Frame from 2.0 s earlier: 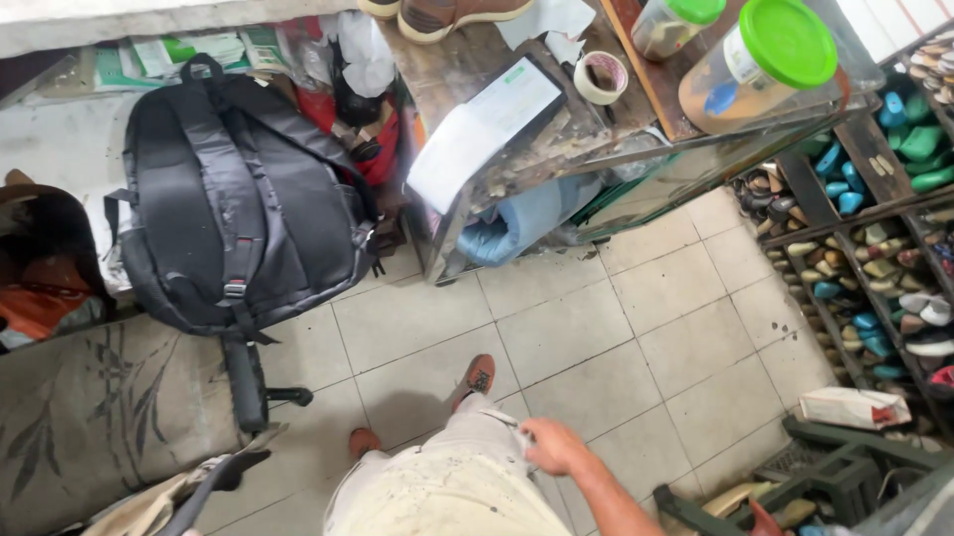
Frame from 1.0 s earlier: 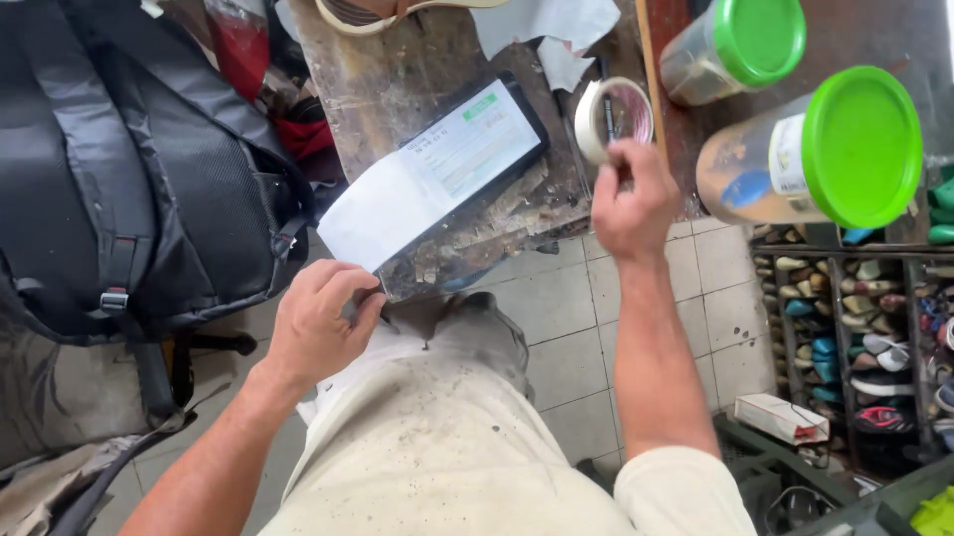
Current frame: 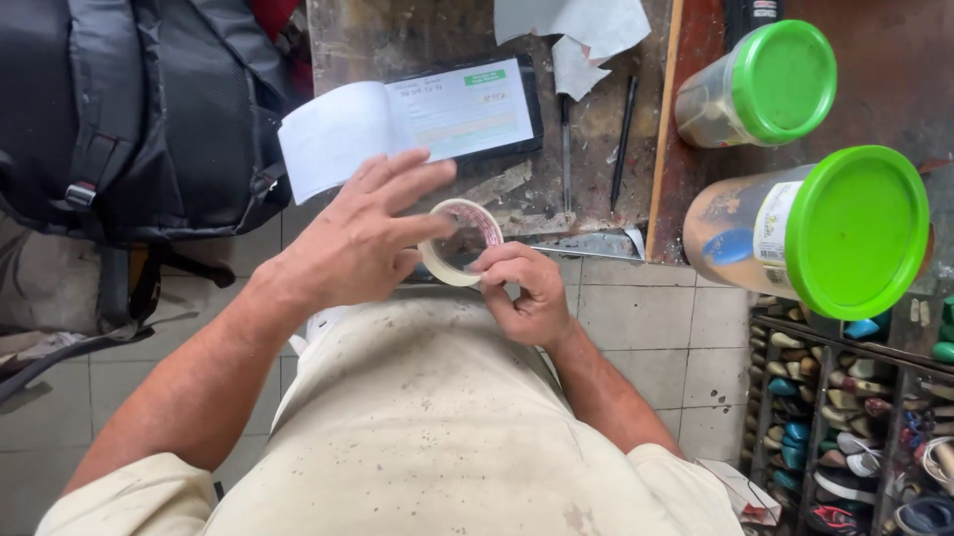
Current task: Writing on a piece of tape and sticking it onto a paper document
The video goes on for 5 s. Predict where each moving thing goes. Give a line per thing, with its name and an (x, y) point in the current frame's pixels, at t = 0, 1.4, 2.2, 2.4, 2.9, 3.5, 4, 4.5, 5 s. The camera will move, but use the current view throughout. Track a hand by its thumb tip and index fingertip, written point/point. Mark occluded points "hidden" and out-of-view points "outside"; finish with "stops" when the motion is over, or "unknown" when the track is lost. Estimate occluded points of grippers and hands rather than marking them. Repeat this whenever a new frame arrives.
roll of masking tape: (461, 241) (394, 236) (393, 227) (401, 219) (424, 206) (448, 192) (464, 203) stops
black pen: (622, 143) (622, 143) (622, 143) (622, 143) (604, 130) (538, 262) (482, 278) (594, 289) (583, 237)
left hand: (410, 247)/(455, 221) (382, 257)/(376, 244) (378, 249)/(376, 232) (393, 240)/(391, 215) (409, 235)/(413, 194) (454, 233)/(447, 191) (465, 242)/(468, 203) (458, 229)/(462, 190) (454, 233)/(458, 193)
right hand: (487, 274)/(487, 277) (346, 180)/(335, 81) (509, 110)/(521, 71) (605, 183)/(613, 175) (611, 179)/(619, 158) (497, 228)/(517, 204) (468, 223)/(478, 227) (542, 246)/(527, 236) (514, 209)/(533, 196)

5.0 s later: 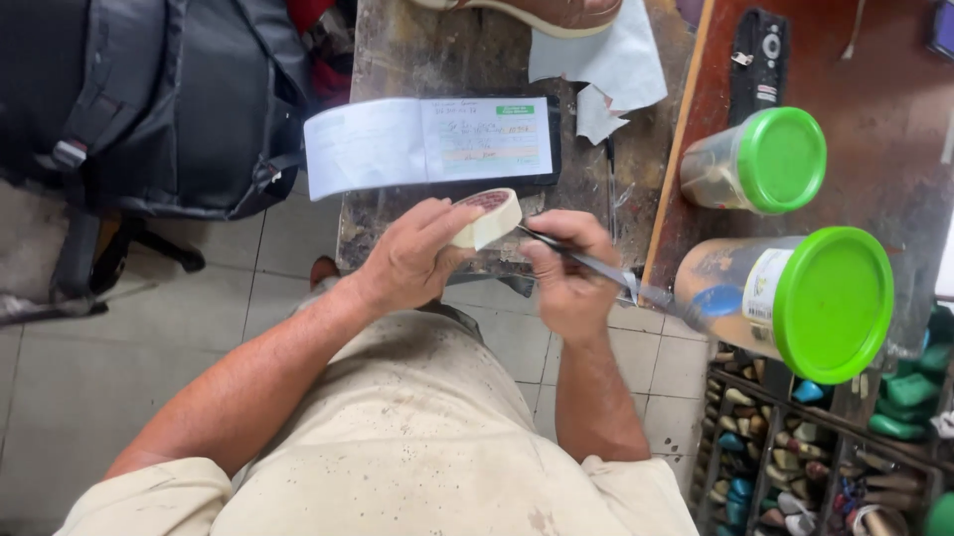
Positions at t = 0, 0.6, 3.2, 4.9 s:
roll of masking tape: (486, 217) (460, 213) stops
black pen: (604, 270) (572, 178) stops
small green-lidded plastic jar: (751, 164) (751, 164) outside hidden
left hand: (472, 247)/(483, 210) (583, 280)/(621, 237) outside outside
right hand: (536, 234)/(557, 224) (758, 345)/(858, 381) unknown

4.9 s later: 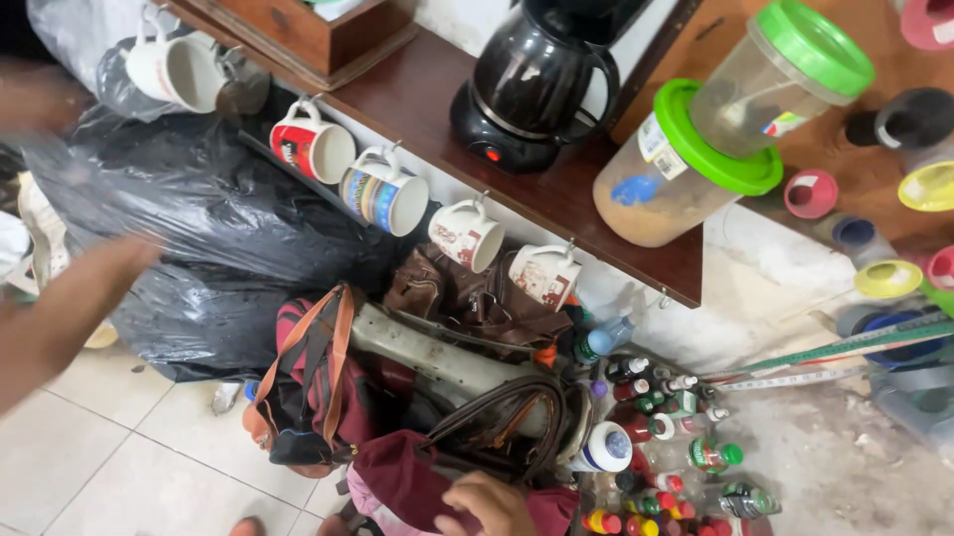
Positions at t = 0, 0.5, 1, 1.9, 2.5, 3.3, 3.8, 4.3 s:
left hand: (309, 249)/(297, 237) outside outside unknown
right hand: (423, 513)/(434, 501) outside outside unknown

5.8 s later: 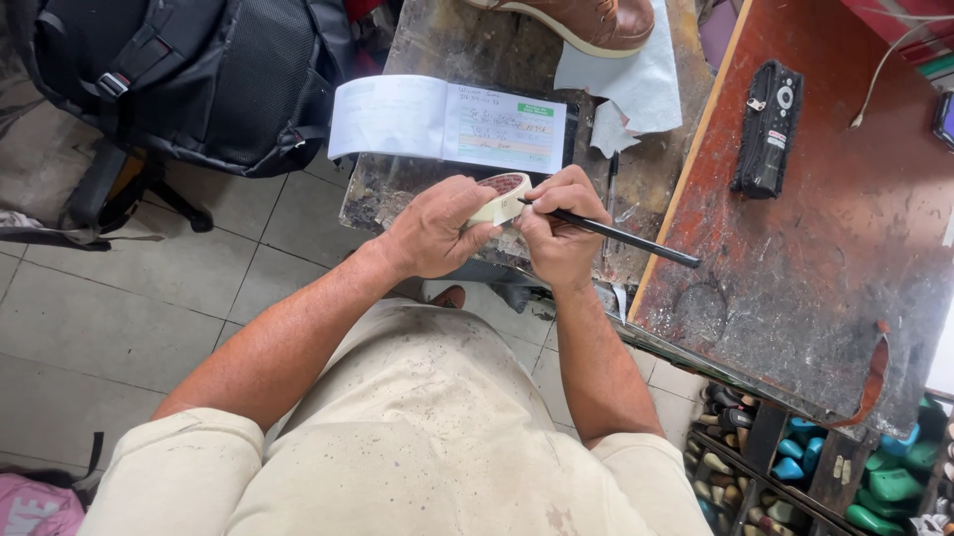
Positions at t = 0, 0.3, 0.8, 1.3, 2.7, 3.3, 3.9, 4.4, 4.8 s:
left hand: (502, 227)/(500, 203) (495, 232)/(501, 193) (494, 231)/(501, 190) (496, 227)/(501, 186) (500, 228)/(505, 184) (498, 228)/(504, 186) (488, 226)/(496, 192) (493, 224)/(487, 199) (493, 218)/(492, 193)

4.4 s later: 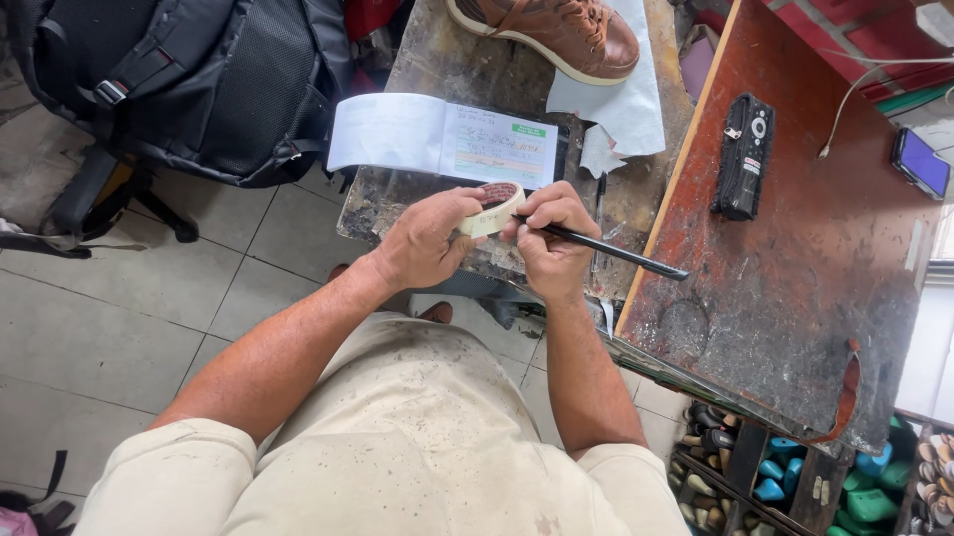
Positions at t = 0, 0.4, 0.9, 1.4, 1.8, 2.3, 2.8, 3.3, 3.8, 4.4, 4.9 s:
black pen: (601, 247) (595, 242) (589, 242) (591, 242) (594, 243) (597, 241) (599, 228) (599, 235) stops

